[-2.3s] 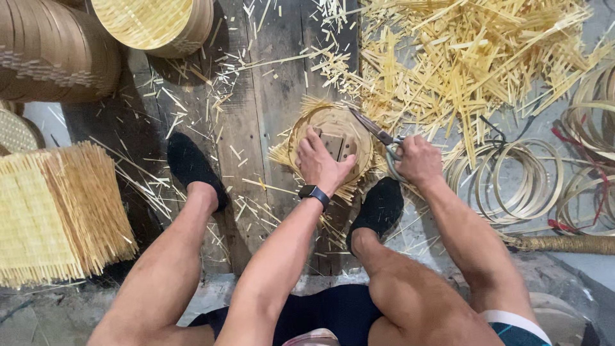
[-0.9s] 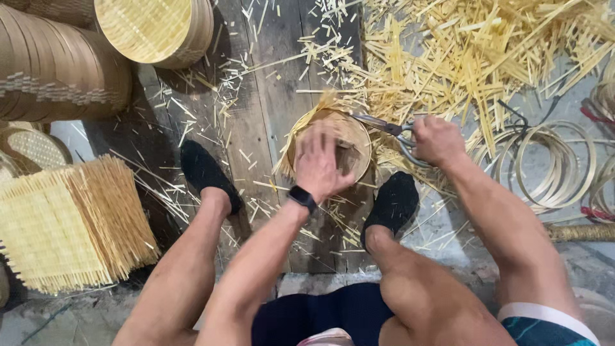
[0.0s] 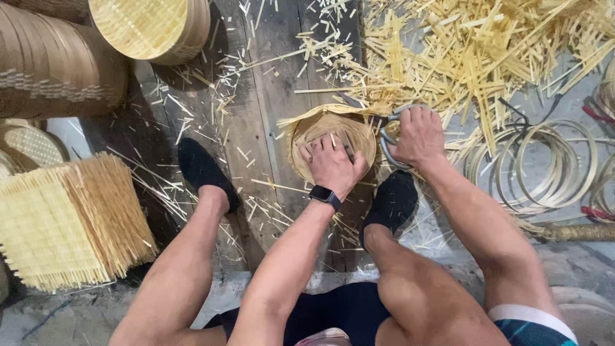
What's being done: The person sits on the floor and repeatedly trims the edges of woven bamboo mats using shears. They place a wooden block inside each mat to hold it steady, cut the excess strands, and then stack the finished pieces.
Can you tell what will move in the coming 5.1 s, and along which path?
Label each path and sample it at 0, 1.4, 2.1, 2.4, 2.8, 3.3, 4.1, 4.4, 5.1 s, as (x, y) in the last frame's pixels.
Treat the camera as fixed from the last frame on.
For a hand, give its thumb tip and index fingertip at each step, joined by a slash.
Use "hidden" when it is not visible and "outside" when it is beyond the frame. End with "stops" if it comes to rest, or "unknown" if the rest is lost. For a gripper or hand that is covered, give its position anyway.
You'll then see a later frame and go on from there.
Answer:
large metal shears: (382, 119) (387, 122) (402, 130) (390, 128) (383, 125) (444, 141) (446, 86) (434, 105) (434, 105)
round wooden block with handle: (332, 147) (336, 146) (335, 144) (336, 147) (336, 150) (333, 152) (326, 155) (345, 159) (337, 158)
round rimmed woven bamboo tray: (332, 145) (335, 145) (335, 144) (336, 147) (336, 150) (333, 152) (326, 154) (345, 157) (337, 156)
strip of woven bamboo trimmings: (336, 110) (398, 112) (413, 103) (407, 99) (401, 97) (393, 85) hidden hidden hidden
left hand: (359, 157)/(335, 137) (340, 176)/(328, 122) (352, 179)/(331, 120) (344, 178)/(343, 127) (337, 187)/(354, 138) (332, 184)/(349, 138) (319, 125)/(300, 100) (347, 117)/(343, 114) (299, 134)/(290, 141)
right hand: (388, 134)/(409, 123) (389, 135)/(415, 140) (408, 137)/(422, 127) (401, 134)/(412, 120) (393, 139)/(411, 121) (443, 157)/(452, 153) (439, 112)/(446, 115) (381, 148)/(388, 139) (374, 159)/(376, 156)

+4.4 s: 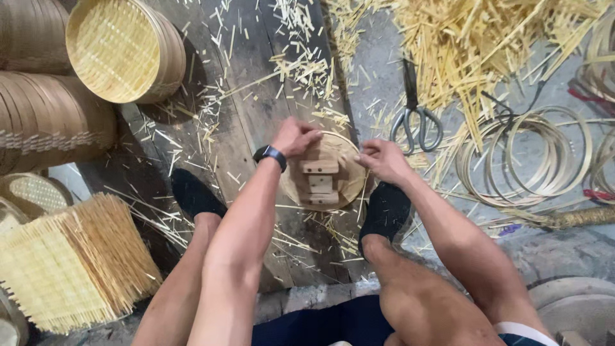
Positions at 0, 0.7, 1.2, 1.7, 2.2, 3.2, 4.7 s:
round wooden block with handle: (323, 173) (317, 172) (321, 172) (313, 161) (314, 156) (316, 170) (321, 163)
round rimmed woven bamboo tray: (323, 171) (317, 170) (320, 172) (312, 161) (311, 154) (311, 156) (125, 79)
left hand: (319, 132)/(316, 128) (278, 154)/(271, 161) (282, 171)/(279, 168) (310, 197)/(313, 198) (298, 192)/(296, 185) (289, 145)/(292, 153) (281, 159)/(278, 156)
right hand: (358, 158)/(365, 147) (354, 169)/(356, 164) (356, 166)/(359, 165) (348, 176)/(346, 166) (336, 179)/(364, 138) (309, 203)/(320, 160) (350, 158)/(353, 158)

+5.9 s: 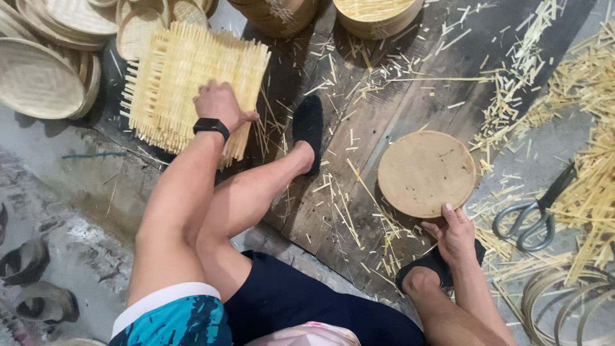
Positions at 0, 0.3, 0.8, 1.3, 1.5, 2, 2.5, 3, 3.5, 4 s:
square woven bamboo mat: (202, 88) (204, 83) (190, 53) (434, 162) (429, 172) (417, 165) (409, 164) (449, 179) stops
thin bamboo hoop: hidden hidden hidden hidden hidden hidden outside outside (524, 211) (481, 199)
left hand: (255, 114)/(227, 93) (251, 107)/(224, 100) (188, 57)/(178, 72) (391, 196)/(407, 184) (397, 205)/(418, 199) (379, 152)/(375, 141) (382, 155)/(375, 140) (502, 211)/(523, 190) (447, 142)/(454, 158) (431, 129)/(422, 150)
right hand: (448, 207)/(441, 202) (451, 204)/(438, 203) (460, 211)/(448, 210) (512, 213)/(477, 199) (465, 196)/(469, 192) (460, 188)/(468, 185) (600, 323)/outside outside outside/(609, 247) (588, 201)/(554, 222)

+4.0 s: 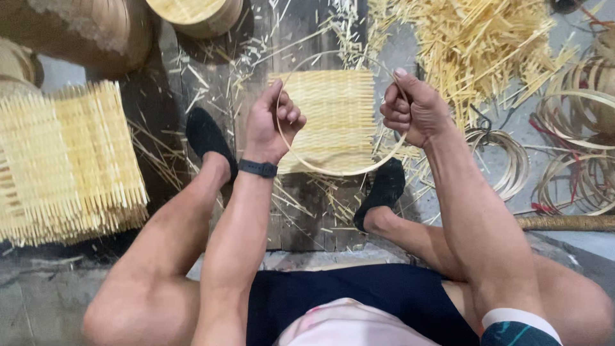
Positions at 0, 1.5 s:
thin bamboo hoop: (343, 112) (314, 113)
left hand: (275, 80)/(279, 101) (270, 116)/(267, 116)
right hand: (401, 70)/(393, 98) (354, 104)/(358, 99)

